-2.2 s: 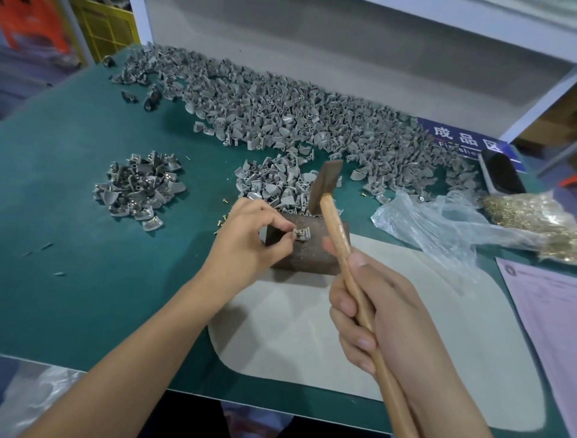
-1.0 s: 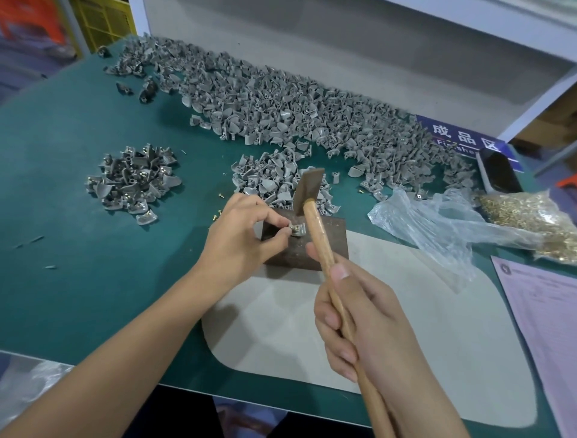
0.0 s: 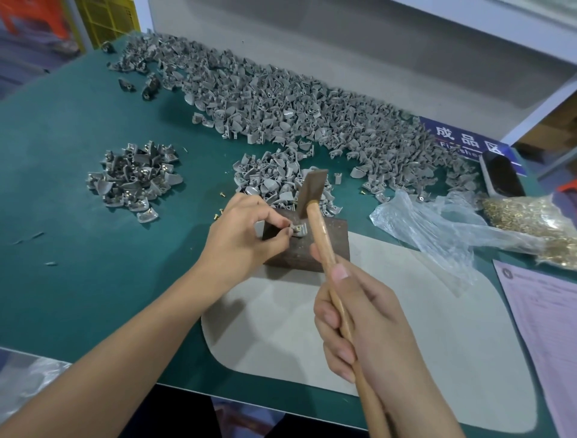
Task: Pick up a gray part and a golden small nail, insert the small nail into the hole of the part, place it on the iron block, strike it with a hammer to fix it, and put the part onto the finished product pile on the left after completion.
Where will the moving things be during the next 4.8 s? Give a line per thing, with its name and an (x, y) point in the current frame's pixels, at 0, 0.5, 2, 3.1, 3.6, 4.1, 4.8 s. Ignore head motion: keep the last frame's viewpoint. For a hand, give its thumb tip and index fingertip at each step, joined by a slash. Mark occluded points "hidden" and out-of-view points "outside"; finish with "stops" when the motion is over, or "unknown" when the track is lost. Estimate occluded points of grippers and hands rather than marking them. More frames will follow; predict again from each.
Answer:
wooden-handled hammer: (334, 280) (336, 281) (386, 309) (351, 289) stops
small gray part: (299, 230) (299, 230) (300, 229) (175, 200) stops
left hand: (289, 233)/(286, 231) (289, 232)/(285, 231) (291, 231)/(289, 229) (204, 226)/(204, 218) (213, 240)/(215, 232) (216, 225)/(215, 225) (218, 226)/(214, 227)
right hand: (329, 261)/(302, 254) (331, 263)/(302, 257) (381, 282)/(382, 301) (244, 197)/(239, 204) (269, 171)/(254, 177) (267, 175)/(256, 186) (264, 175)/(254, 186)

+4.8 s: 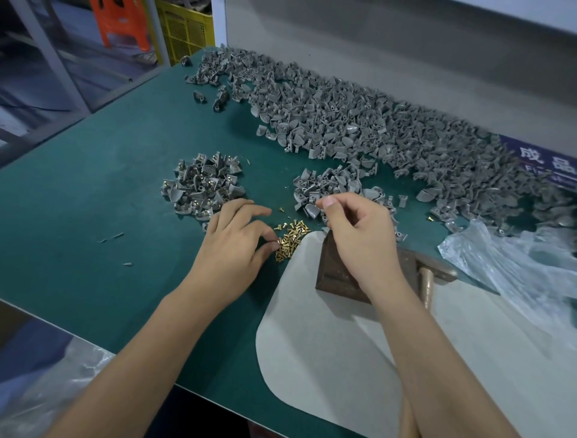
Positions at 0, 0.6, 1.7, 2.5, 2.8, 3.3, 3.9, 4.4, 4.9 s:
small gray part: hidden hidden hidden hidden (315, 208) (360, 226) (353, 243) (360, 229) (357, 235)
small golden nail: (278, 243) (286, 229) hidden hidden hidden hidden (362, 236) stops
left hand: (276, 243)/(272, 243) (281, 221)/(282, 232) (286, 227)/(284, 210) (300, 206)/(302, 201) (310, 210)/(313, 208) (356, 233)/(365, 216) (353, 253)/(354, 235) (356, 233)/(361, 215) (347, 240)/(350, 227)
right hand: (330, 197)/(318, 207) (285, 234)/(285, 229) (338, 194)/(333, 202) (348, 198)/(343, 210) (358, 187)/(348, 193) (388, 233)/(379, 216) (369, 243)/(368, 234) (386, 234)/(377, 241) (367, 244)/(367, 242)

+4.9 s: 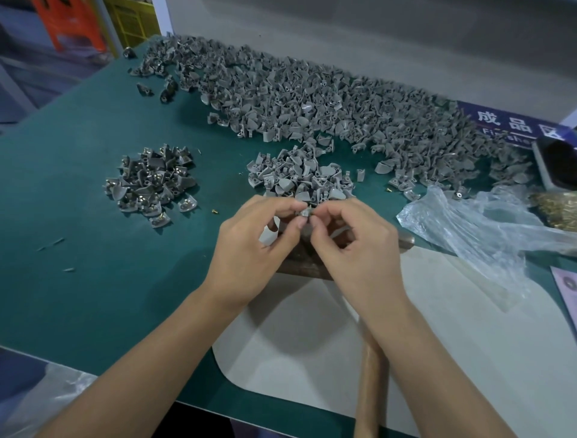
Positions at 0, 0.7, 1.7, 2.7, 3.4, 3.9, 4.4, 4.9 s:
wooden-handled hammer: (376, 318) (376, 318) (376, 318) (376, 318) (408, 324) (403, 333) (391, 345) (388, 333)
small gray part: (305, 212) (303, 215) (304, 215) (305, 214) (318, 235) (315, 234) stops
small golden nail: (310, 211) (308, 213) (306, 213) (308, 214) (319, 231) (316, 231) stops
left hand: (296, 218)/(297, 204) (296, 216)/(298, 206) (299, 219)/(300, 209) (299, 217)/(304, 203) (309, 235)/(313, 229) (305, 233)/(307, 230) stops
right hand: (316, 220)/(315, 217) (316, 218)/(313, 216) (316, 221)/(311, 220) (318, 218)/(313, 214) (389, 287)/(395, 296) (392, 282)/(357, 268) (391, 277)/(363, 291) (391, 277)/(355, 276)

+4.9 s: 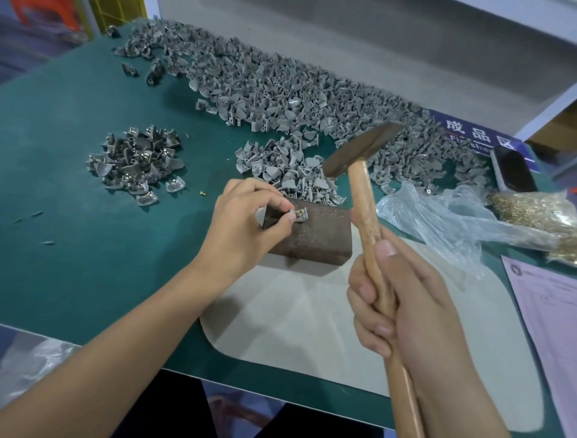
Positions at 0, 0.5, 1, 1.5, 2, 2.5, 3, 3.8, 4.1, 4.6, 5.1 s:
wooden-handled hammer: (375, 257) (354, 272) (349, 271) (352, 270) (344, 272) (354, 260) (343, 265) (338, 274) (348, 267) (346, 268) (341, 272)
right hand: (371, 244)/(339, 245) (345, 254)/(321, 246) (347, 258)/(319, 238) (346, 257)/(322, 248) (341, 257)/(317, 247) (354, 256)/(326, 245) (338, 256)/(319, 233) (337, 258)/(318, 238) (347, 257)/(321, 239) (348, 254)/(321, 240) (341, 259)/(318, 236)

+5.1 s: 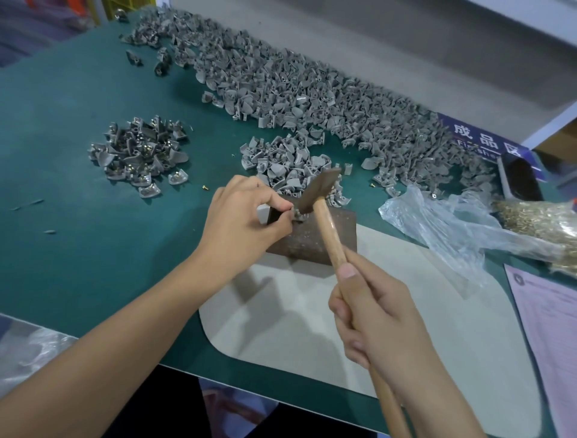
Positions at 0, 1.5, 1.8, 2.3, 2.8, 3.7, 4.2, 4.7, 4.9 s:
wooden-handled hammer: (345, 275) (398, 265) (398, 298) (361, 276) stops
small gray part: (299, 215) (301, 214) (302, 213) (280, 196) (215, 182) (168, 191) hidden hidden hidden
small golden nail: hidden hidden hidden hidden hidden hidden (202, 186) (243, 155) (259, 143)
left hand: (292, 213)/(291, 213) (291, 212)/(291, 213) (291, 213)/(291, 212) (277, 198)/(276, 191) (207, 183)/(204, 177) (164, 200)/(153, 200) (184, 195)/(187, 181) (215, 162)/(217, 170) (253, 144)/(254, 140)
right hand: (345, 262)/(323, 237) (399, 253)/(384, 235) (383, 274)/(388, 271) (290, 194)/(283, 187) (222, 173)/(223, 179) (202, 173)/(193, 175) (260, 139)/(248, 136) (288, 130)/(277, 131) (264, 150)/(256, 143)

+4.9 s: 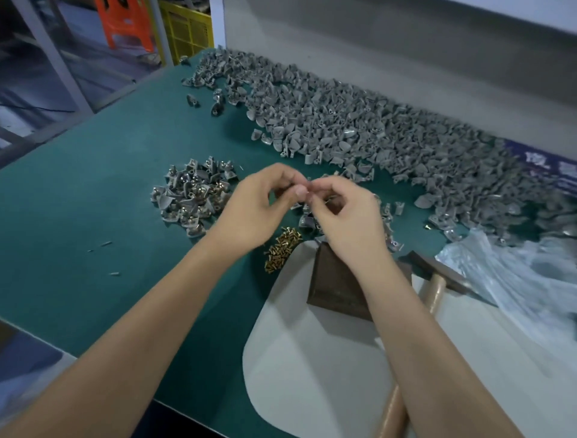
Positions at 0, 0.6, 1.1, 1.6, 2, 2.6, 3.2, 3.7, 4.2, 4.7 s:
small gray part: hidden (309, 208) (302, 186) (317, 203) (335, 225) (354, 258) stops
small golden nail: (308, 189) hidden hidden hidden hidden (358, 254) stops
left hand: (303, 191)/(304, 187) (314, 215)/(307, 201) (298, 181)/(301, 191) (315, 205)/(323, 187) (330, 232)/(342, 209) (348, 261)/(351, 247) (346, 262)/(350, 252) (348, 263)/(352, 253) (349, 264)/(353, 254) (354, 265)/(363, 258)
right hand: (313, 195)/(305, 189) (334, 185)/(330, 189) (329, 184)/(326, 191) (358, 209)/(356, 219) (379, 253)/(379, 257) (372, 262)/(368, 258) (369, 263)/(363, 262) (370, 265)/(366, 265) (363, 266)/(358, 262) (369, 265)/(367, 257)

